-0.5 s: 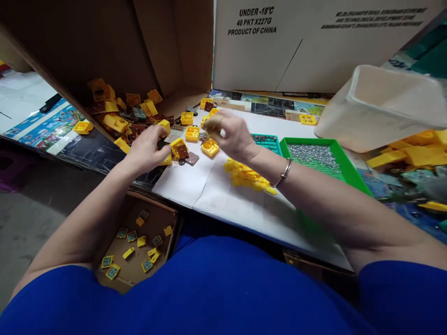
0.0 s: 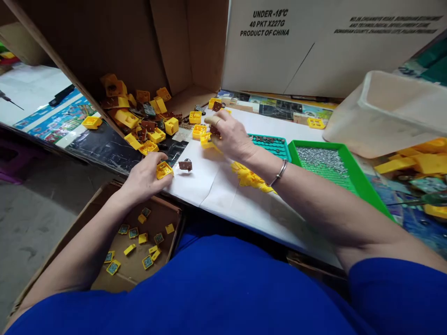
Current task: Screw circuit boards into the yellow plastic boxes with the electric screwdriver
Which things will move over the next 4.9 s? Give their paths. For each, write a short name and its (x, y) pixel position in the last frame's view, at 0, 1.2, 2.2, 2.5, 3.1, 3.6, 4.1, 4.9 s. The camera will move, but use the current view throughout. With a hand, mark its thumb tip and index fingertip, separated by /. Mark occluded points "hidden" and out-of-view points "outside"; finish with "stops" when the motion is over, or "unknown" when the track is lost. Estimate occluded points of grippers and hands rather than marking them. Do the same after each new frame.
yellow plastic box: (163, 170) (221, 207) (257, 205) (261, 204) (264, 208) (259, 193) (261, 199) (262, 190)
circuit board with wired buzzer: (185, 166) (235, 199) (269, 194) (278, 189) (271, 193) (265, 196) (271, 193) hidden
tangled yellow boxes with wired boards: (208, 136) (221, 125) stops
left hand: (172, 175)/(170, 161) (230, 219)/(222, 202) (269, 223)/(254, 196) (275, 220)/(260, 195) (272, 215)/(266, 196) (274, 192)/(257, 183) (277, 198)/(263, 192) (270, 193)/(262, 180)
right hand: (215, 135)/(202, 123) (253, 202)/(251, 200) (267, 210)/(264, 210) (264, 209)/(263, 210) (280, 205)/(267, 196) (283, 215)/(275, 209) (275, 211)/(269, 200) (281, 217)/(275, 207)

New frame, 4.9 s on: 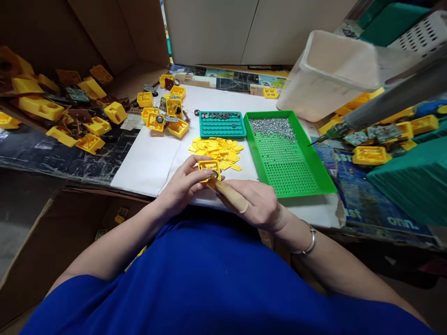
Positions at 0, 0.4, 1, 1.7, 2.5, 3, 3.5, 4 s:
grey electric screwdriver: (395, 98) (395, 98) (395, 98) (395, 98) (395, 98) (395, 98) (438, 76) outside
yellow plastic box: (209, 171) (207, 172) (210, 172) (213, 178) (216, 181) (215, 181) (227, 183) (250, 182)
circuit board with wired buzzer: hidden hidden (219, 173) (214, 180) (216, 181) (215, 182) (227, 183) (250, 182)
left hand: (214, 173)/(211, 161) (216, 173)/(214, 163) (214, 179)/(218, 161) (211, 180)/(220, 168) (210, 181)/(226, 170) (214, 185)/(223, 172) (225, 183)/(234, 174) (250, 181)/(256, 173)
right hand: (225, 194)/(217, 186) (224, 189)/(216, 184) (225, 178)/(221, 171) (221, 177)/(207, 176) (217, 175)/(207, 179) (215, 175)/(219, 178) outside/(382, 89) (357, 99)/(329, 111)

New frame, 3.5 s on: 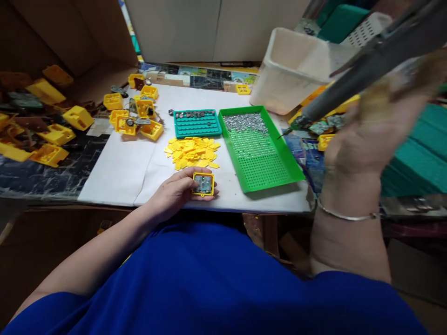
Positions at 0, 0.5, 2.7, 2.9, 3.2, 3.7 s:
grey electric screwdriver: (363, 73) (367, 63) (353, 64) stops
yellow plastic box: (203, 184) (226, 180) (200, 181) (200, 182) (183, 180) (174, 176)
circuit board with wired buzzer: (203, 184) (226, 180) hidden hidden hidden hidden
left hand: (201, 184)/(210, 174) (226, 179)/(232, 170) (210, 177)/(205, 172) (203, 175)/(205, 173) (180, 172)/(189, 170) (178, 190)/(173, 165)
right hand: (379, 71)/(325, 85) (301, 96)/(285, 108) unknown

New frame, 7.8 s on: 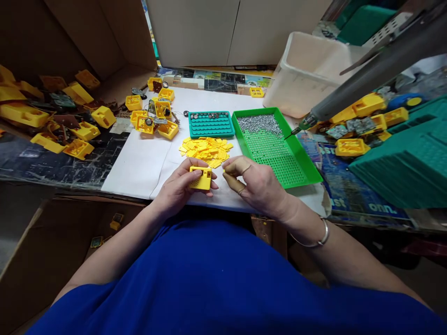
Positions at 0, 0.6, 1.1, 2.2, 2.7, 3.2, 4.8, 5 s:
grey electric screwdriver: (370, 76) (370, 76) (370, 76) (445, 42) (392, 67) (394, 64) (361, 99) (361, 99)
yellow plastic box: (201, 178) (206, 178) (212, 179) (239, 183) (236, 180) (237, 177) (109, 244) hidden
small yellow plastic cover: (218, 176) (219, 176) (222, 172) (245, 182) (244, 177) (243, 175) hidden hidden
left hand: (205, 171)/(205, 169) (210, 172)/(211, 169) (217, 176)/(217, 170) (254, 176)/(247, 176) (253, 173)/(247, 175) (245, 173)/(243, 169) (126, 172)/(129, 175) (129, 129)/(138, 120)
right hand: (224, 175)/(224, 178) (222, 178)/(218, 176) (225, 174)/(222, 170) (296, 124)/(289, 114) (316, 95)/(297, 119) (327, 86)/(306, 107) unknown

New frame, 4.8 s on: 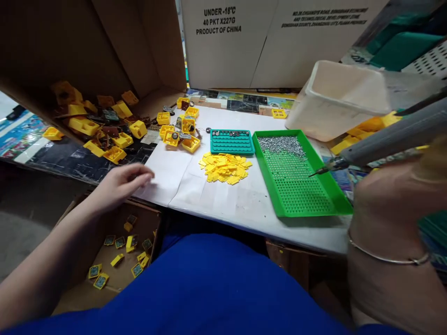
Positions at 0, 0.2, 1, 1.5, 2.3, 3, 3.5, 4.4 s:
yellow plastic box: (166, 132) (162, 131) (142, 88) (200, 192) (218, 200) (224, 190) (227, 199) (225, 187)
circuit board with wired buzzer: hidden hidden (172, 111) (211, 181) (219, 182) (232, 186) (245, 190) hidden
left hand: (153, 178)/(153, 181) (158, 140)/(167, 132) (136, 72)/(154, 84) (206, 198)/(197, 199) (219, 211)/(215, 193) (235, 197)/(224, 180) (238, 211)/(232, 190) (232, 189)/(230, 176)

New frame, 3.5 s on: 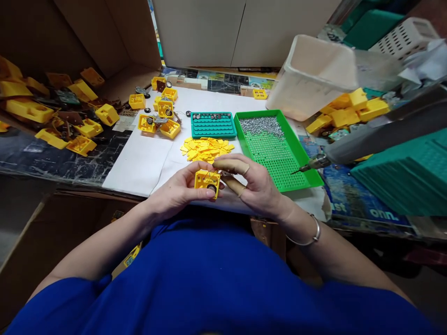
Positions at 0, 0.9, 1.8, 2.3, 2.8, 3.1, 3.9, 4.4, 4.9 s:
grey electric screwdriver: (384, 138) (384, 138) (384, 138) (384, 138) (429, 74) (444, 54) (389, 76) (410, 84) hidden
yellow plastic box: (207, 183) (205, 171) (209, 176) (207, 175) (223, 178) (242, 178) stops
circuit board with wired buzzer: (225, 173) hidden (210, 186) (207, 175) (221, 178) (239, 179) stops
left hand: (218, 195)/(213, 174) (212, 173)/(211, 160) (214, 184)/(220, 169) (210, 173)/(216, 161) (222, 176)/(227, 169) (240, 177)/(243, 172) stops
right hand: (223, 177)/(212, 169) (222, 189)/(217, 183) (215, 185)/(208, 180) (208, 174)/(200, 164) unknown

